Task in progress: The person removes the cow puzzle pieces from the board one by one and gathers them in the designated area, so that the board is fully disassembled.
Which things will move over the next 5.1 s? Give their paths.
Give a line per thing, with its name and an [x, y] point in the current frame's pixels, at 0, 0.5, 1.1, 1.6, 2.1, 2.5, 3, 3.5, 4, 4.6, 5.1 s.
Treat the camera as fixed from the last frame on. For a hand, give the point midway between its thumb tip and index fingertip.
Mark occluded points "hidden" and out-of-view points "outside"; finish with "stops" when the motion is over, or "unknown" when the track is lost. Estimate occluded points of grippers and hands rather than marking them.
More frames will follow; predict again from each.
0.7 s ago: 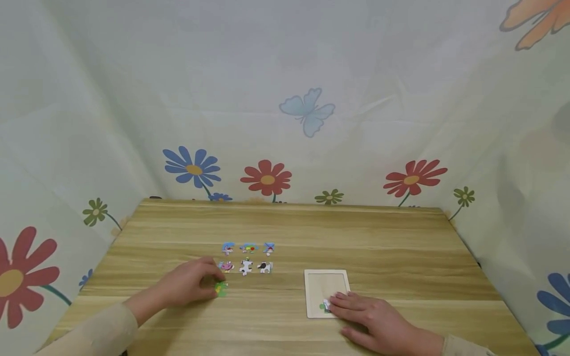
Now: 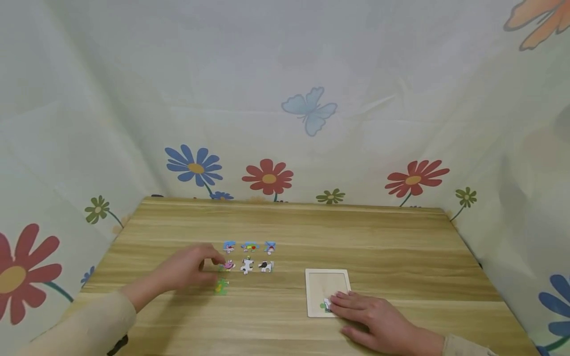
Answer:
left hand: [218, 268] [248, 265] [295, 277] [312, 287] [320, 293] [322, 299] stops
right hand: [328, 314] [329, 313] [328, 314] [331, 313] [340, 313] stops

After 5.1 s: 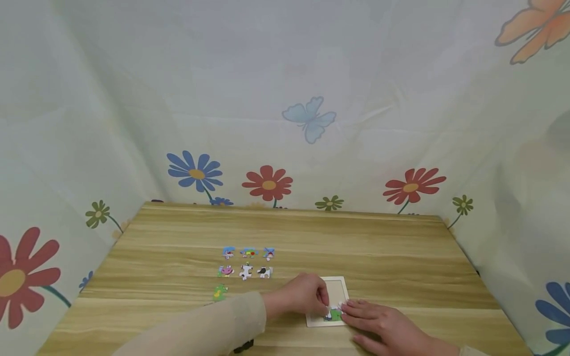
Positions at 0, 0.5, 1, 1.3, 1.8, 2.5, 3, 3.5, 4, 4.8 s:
puzzle piece with cow front legs and grass: [331, 313] [325, 305] [280, 293] [252, 295] [248, 295] [248, 296] [244, 295] stops
left hand: [319, 306] [313, 297] [272, 286] [245, 288] [241, 288] [243, 291] [240, 292] [239, 293] [241, 278] [284, 278]

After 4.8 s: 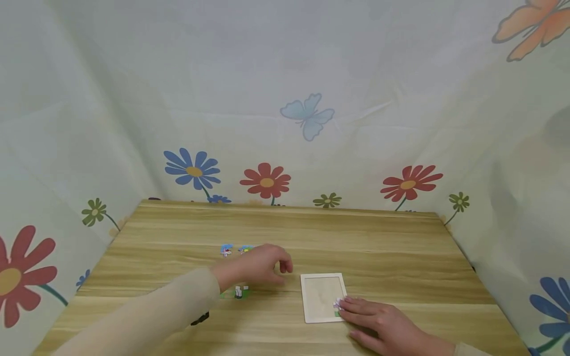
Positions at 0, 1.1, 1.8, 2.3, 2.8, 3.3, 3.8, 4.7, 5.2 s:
corner puzzle piece with cow hind legs: [338, 308] [338, 308] [339, 309] [340, 309] [339, 308] [340, 308] [326, 299] [267, 295] [264, 294]
left hand: [282, 275] [320, 295] [328, 304] [332, 305] [332, 302] [333, 299] [320, 293] [264, 287] [261, 285]
right hand: [337, 319] [341, 292] [334, 290] stops

